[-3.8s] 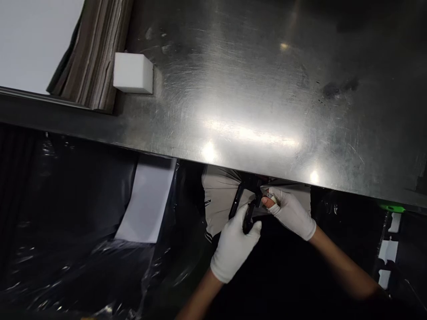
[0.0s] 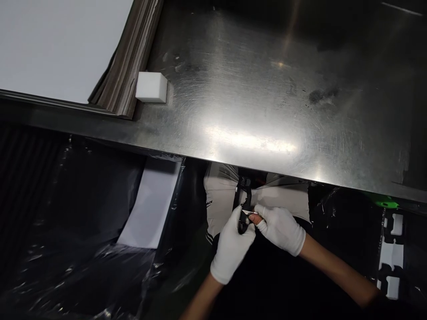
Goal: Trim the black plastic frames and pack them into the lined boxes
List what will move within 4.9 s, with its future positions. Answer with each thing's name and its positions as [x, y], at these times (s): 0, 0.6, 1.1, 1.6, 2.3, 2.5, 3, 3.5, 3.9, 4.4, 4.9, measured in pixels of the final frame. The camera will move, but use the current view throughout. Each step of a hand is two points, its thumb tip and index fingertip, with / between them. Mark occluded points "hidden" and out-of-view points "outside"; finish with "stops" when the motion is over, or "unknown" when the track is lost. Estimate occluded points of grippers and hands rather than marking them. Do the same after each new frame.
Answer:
black plastic frame: [244, 204] [237, 208] [235, 209] [229, 207] [239, 201] stops
metal trimming knife: [252, 213] [262, 206] [263, 202] [262, 201] [260, 203] stops
left hand: [251, 224]/[252, 211] [237, 225]/[246, 204] [226, 207]/[245, 203] [210, 200]/[226, 202] [243, 208]/[249, 215] [249, 213]/[251, 217] [254, 219]/[253, 220] [255, 218]/[253, 219] [252, 215]/[252, 218] [250, 213]/[251, 218] [249, 212]/[251, 217]
right hand: [250, 216]/[256, 218] [258, 208]/[266, 218] [259, 204]/[268, 214] [257, 202]/[267, 213] [254, 203]/[262, 213] stops

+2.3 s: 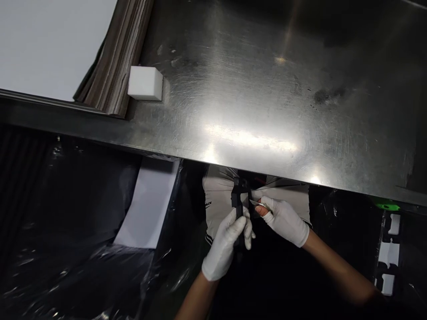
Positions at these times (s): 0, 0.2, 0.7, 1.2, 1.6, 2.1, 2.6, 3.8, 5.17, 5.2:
left hand: [245, 213]/[251, 219] [251, 218]/[253, 221] [256, 224]/[254, 224] [257, 222]/[254, 223] [254, 220]/[254, 221] [252, 218]/[252, 221] [251, 217]/[252, 220] [249, 213]/[251, 218] [251, 219]/[252, 223] [251, 219]/[252, 223]

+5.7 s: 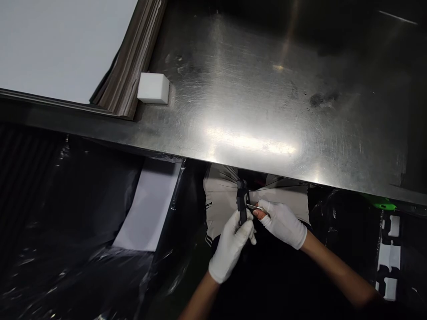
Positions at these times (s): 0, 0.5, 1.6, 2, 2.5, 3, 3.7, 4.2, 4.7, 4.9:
black plastic frame: [242, 207] [244, 210] [238, 203] [234, 207] [233, 208] [233, 208] [234, 209] stops
metal trimming knife: [256, 208] [263, 206] [263, 213] [256, 220] [259, 218] [270, 202] [270, 199] stops
left hand: [252, 218]/[252, 222] [264, 232]/[255, 221] [262, 222]/[252, 216] [253, 222]/[247, 216] [255, 222]/[248, 218] [253, 220]/[245, 215] [254, 221]/[246, 215] stops
right hand: [255, 211]/[259, 217] [259, 209]/[266, 219] [262, 216]/[269, 226] [254, 222]/[262, 223] [259, 221]/[264, 222] [265, 203]/[271, 215] [265, 201]/[273, 212] [265, 197]/[270, 205] [263, 199]/[275, 207] [264, 200]/[275, 209]

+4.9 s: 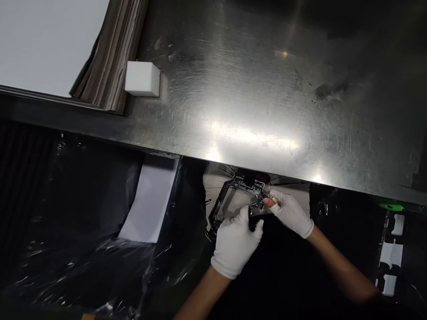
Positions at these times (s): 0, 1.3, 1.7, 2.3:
black plastic frame: [236, 206] [234, 205] [234, 207] [244, 211]
metal trimming knife: [271, 196] [271, 200] [299, 187] [319, 116]
left hand: [256, 219]/[248, 211] [255, 222]/[249, 205] [245, 224]/[248, 207] [252, 238]/[263, 217]
right hand: [263, 199]/[275, 208] [263, 202]/[271, 211] [289, 190]/[282, 186] [308, 176]/[303, 177]

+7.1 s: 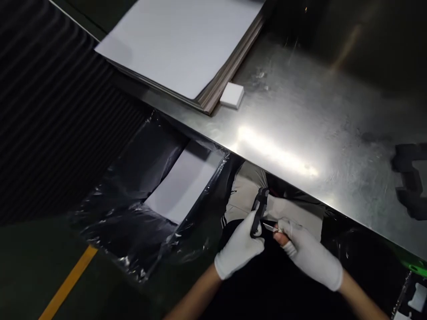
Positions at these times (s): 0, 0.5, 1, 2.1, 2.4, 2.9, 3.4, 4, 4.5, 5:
black plastic frame: [259, 213] [262, 211] [257, 208] [252, 210] [253, 210] [252, 211] [253, 210] [253, 209] [252, 203] [216, 207]
metal trimming knife: [274, 229] [261, 229] [264, 231] [271, 230] [270, 231] [272, 230] [271, 233] [274, 228] [345, 148] [333, 161]
white sponge block: [232, 95] [232, 95] [232, 95] [232, 95] [232, 95] [232, 95] [232, 95] [232, 95] [232, 95] [233, 117]
left hand: [261, 242]/[266, 224] [265, 235]/[269, 227] [260, 232]/[262, 227] [268, 232]/[260, 231] [268, 232]/[259, 231] [267, 229]/[256, 233] [268, 232]/[257, 232] [268, 224]/[256, 231] [253, 221]/[255, 224] [219, 248]/[224, 228]
right hand: [279, 235]/[280, 245] [263, 229]/[259, 233] [266, 231]/[267, 240] [273, 231]/[277, 244] [272, 233]/[276, 244] [274, 231]/[274, 240] [272, 235]/[275, 246] [276, 230]/[276, 241] [348, 163]/[352, 152] [227, 122]/[227, 111]

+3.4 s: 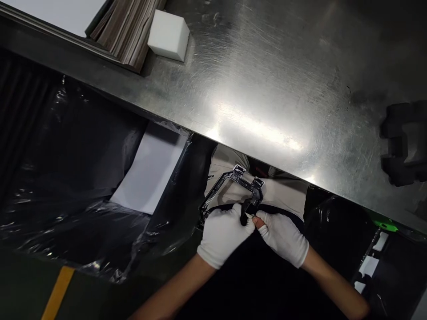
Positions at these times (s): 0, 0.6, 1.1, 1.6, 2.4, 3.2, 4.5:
black plastic frame: [232, 196] [231, 195] [224, 192] [176, 204] [203, 201] [214, 195] [213, 190]
metal trimming knife: [253, 216] [255, 212] [332, 114] [316, 133] stops
white sponge block: [168, 36] [168, 36] [168, 36] [180, 76] [207, 169] [248, 154] [217, 186]
left hand: [249, 216]/[238, 218] [249, 209]/[236, 217] [223, 214]/[231, 213] [186, 248]/[189, 227] [203, 241]/[208, 225] [215, 232]/[225, 214] [219, 214]/[223, 205]
right hand: [253, 219]/[257, 227] [257, 214]/[258, 223] [334, 134]/[339, 121] [166, 84]/[163, 64] [204, 204]/[174, 188] [231, 186]/[219, 166] [214, 210]/[194, 192]

